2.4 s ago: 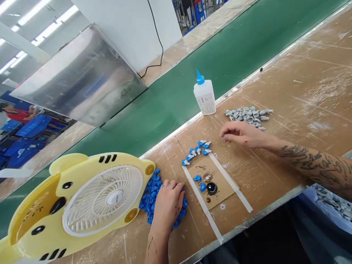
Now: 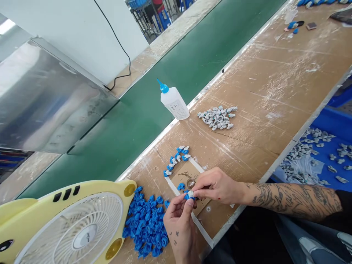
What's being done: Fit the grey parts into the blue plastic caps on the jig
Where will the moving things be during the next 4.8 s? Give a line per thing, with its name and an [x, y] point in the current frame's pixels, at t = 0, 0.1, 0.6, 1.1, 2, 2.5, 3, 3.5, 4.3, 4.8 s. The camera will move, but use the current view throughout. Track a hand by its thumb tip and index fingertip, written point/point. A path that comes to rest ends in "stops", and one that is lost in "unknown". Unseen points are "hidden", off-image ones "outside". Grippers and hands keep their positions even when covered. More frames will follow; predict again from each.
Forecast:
blue plastic cap: [187, 197] [187, 196] [161, 182] [168, 175] [168, 175] [168, 175] [168, 175] [168, 175] hidden hidden
small grey part: [191, 194] [190, 194] [164, 180] [171, 173] [171, 173] [171, 173] [171, 173] [171, 173] hidden hidden
blue plastic cap: hidden hidden hidden hidden [187, 202] [194, 196] [187, 195] [182, 193] [167, 174] [167, 173]
small grey part: hidden hidden hidden [214, 130] [199, 179] [200, 180] [191, 193] [187, 192] [171, 174] [171, 174]
small grey part: hidden hidden hidden hidden hidden hidden hidden hidden [206, 123] [203, 167]
left hand: [190, 196]/[186, 195] [191, 196]/[187, 194] [165, 182]/[163, 179] [160, 199]/[162, 194] [187, 205]/[183, 200] [195, 198]/[193, 194] [189, 197]/[186, 196] [184, 194]/[181, 192] [162, 178]/[161, 172] [163, 194]/[167, 189]
right hand: [191, 194]/[190, 195] [190, 195]/[190, 197] [204, 142]/[204, 144] [214, 133]/[209, 135] [200, 179]/[197, 179] [201, 180]/[199, 181] [193, 195]/[189, 195] [188, 192]/[185, 193] [211, 128]/[212, 132] [204, 169]/[202, 169]

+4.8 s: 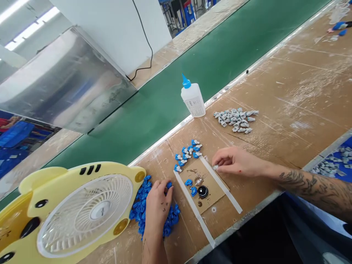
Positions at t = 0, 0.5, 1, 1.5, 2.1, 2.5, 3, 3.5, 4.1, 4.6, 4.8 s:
blue plastic cap: [169, 185] [195, 199] [201, 193] [198, 195] [198, 190] [176, 170] stops
small grey part: [216, 167] [215, 182] [212, 184] [209, 187] [203, 189] [180, 172] [182, 168] stops
blue plastic cap: hidden hidden hidden hidden hidden hidden [178, 211] [193, 203] [201, 194] [198, 192] [199, 192]
small grey part: hidden hidden hidden hidden hidden [236, 129] [236, 138] [214, 182] [210, 186] [206, 189] [204, 191]
left hand: [172, 186]/[175, 182] [194, 203]/[190, 199] [201, 196]/[201, 190] [200, 196]/[192, 194] [200, 191]/[195, 188] [176, 173]/[176, 171] [175, 212]/[180, 206] [196, 204]/[194, 196] [203, 196]/[202, 189] [202, 193]/[194, 190] [204, 194]/[196, 191]
right hand: [217, 169]/[214, 169] [215, 185]/[210, 181] [213, 185]/[210, 186] [210, 189]/[207, 189] [202, 193]/[199, 193] [241, 133]/[236, 133] [235, 139]/[230, 140] [213, 185]/[212, 182] [212, 186]/[210, 187] [208, 190]/[205, 189] [206, 193]/[203, 193]

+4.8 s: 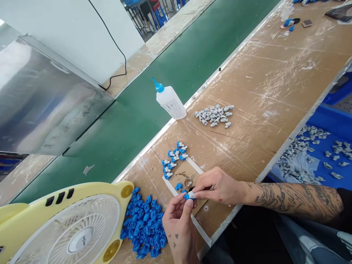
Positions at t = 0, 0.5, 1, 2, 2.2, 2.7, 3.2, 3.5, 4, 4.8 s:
blue plastic cap: [187, 197] [162, 193] [165, 179] stops
small grey part: [191, 194] [167, 190] [169, 180] stops
blue plastic cap: hidden hidden hidden hidden [152, 205] [179, 208] [188, 199] [192, 198] [188, 197] [180, 191]
small grey part: hidden hidden [227, 127] [211, 159] [207, 165] [201, 185] [203, 186] [204, 186] [194, 190] [185, 190]
left hand: [190, 198]/[184, 196] [167, 194]/[161, 191] [162, 182]/[163, 179] [152, 199]/[156, 193] [153, 206]/[154, 202] [179, 211]/[175, 208] [188, 203]/[185, 197] [193, 200]/[193, 192] [189, 198]/[183, 197] [184, 193]/[178, 192]
right hand: [191, 196]/[190, 197] [200, 162]/[197, 162] [228, 127]/[226, 130] [210, 160]/[209, 162] [206, 166]/[202, 167] [200, 188]/[198, 188] [202, 188]/[203, 188] [203, 188]/[203, 188] [195, 190]/[192, 190] [185, 192]/[183, 192]

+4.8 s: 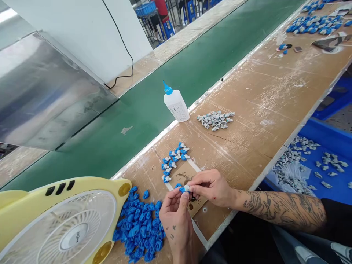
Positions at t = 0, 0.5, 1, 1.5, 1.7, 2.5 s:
blue plastic cap: [182, 189] [173, 175] [166, 180] stops
small grey part: [187, 188] [177, 173] [169, 178] stops
blue plastic cap: hidden hidden [138, 197] [165, 198] [186, 198] [188, 199]
small grey part: hidden hidden [225, 131] [210, 166] [205, 174] [195, 189]
left hand: [186, 191]/[180, 190] [175, 177]/[174, 172] [140, 196]/[144, 192] [167, 198]/[164, 193] [187, 202]/[185, 196] [190, 199]/[185, 198]
right hand: [188, 189]/[185, 190] [206, 155]/[202, 154] [224, 130]/[222, 132] [211, 165]/[209, 167] [207, 173]/[202, 176] [197, 190]/[195, 191]

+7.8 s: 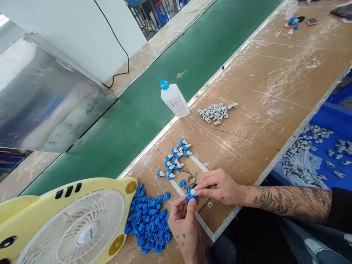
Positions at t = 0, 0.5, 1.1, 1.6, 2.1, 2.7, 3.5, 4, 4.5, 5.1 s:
blue plastic cap: [190, 196] [187, 192] [160, 185] stops
small grey part: [194, 192] [193, 189] [164, 184] stops
blue plastic cap: hidden hidden hidden [166, 200] [185, 207] [192, 196] [193, 195] [164, 180] [169, 176] [169, 176]
small grey part: hidden hidden [217, 127] [214, 143] [205, 165] [205, 168] [198, 193] [169, 177] [173, 174] [173, 174]
small grey part: hidden hidden hidden hidden hidden hidden hidden hidden [219, 122] [216, 156]
left hand: [191, 198]/[187, 198] [189, 193]/[186, 191] [158, 189]/[159, 182] [164, 201]/[163, 195] [185, 210]/[182, 203] [194, 196]/[192, 192] [197, 196]/[191, 194] [168, 183]/[164, 178] [153, 200]/[155, 195] [154, 202]/[156, 195]
right hand: [195, 193]/[193, 194] [191, 193]/[188, 192] [216, 128]/[215, 129] [214, 143]/[207, 143] [208, 165]/[203, 167] [208, 166]/[203, 168] [201, 195]/[197, 195] [200, 158]/[198, 156] [219, 124]/[218, 127] [215, 157]/[211, 156]

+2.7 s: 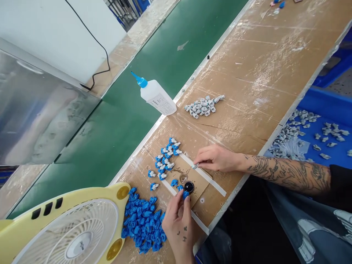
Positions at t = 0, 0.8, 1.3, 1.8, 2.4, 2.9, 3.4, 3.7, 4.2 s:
blue plastic cap: [186, 194] [185, 195] [156, 182] [161, 177] stops
small grey part: [195, 166] [188, 192] [161, 178] [165, 175] stops
blue plastic cap: hidden hidden hidden [143, 207] [148, 204] [159, 211] [187, 192] [187, 193] [184, 196]
small grey part: hidden hidden hidden [207, 118] [204, 154] [197, 167] [196, 175] [195, 179] [187, 193]
left hand: [186, 196]/[184, 191] [185, 197]/[181, 195] [157, 186]/[154, 181] [145, 204]/[147, 198] [145, 207]/[148, 199] [157, 217]/[153, 214] [189, 196]/[187, 188] [189, 195]/[185, 190] [184, 197]/[180, 195]
right hand: [196, 165]/[192, 167] [188, 197]/[186, 196] [188, 157]/[187, 155] [207, 120]/[206, 122] [203, 155]/[199, 154] [197, 169]/[195, 169] [196, 177]/[194, 177] [194, 181]/[192, 181] [186, 196]/[185, 196]

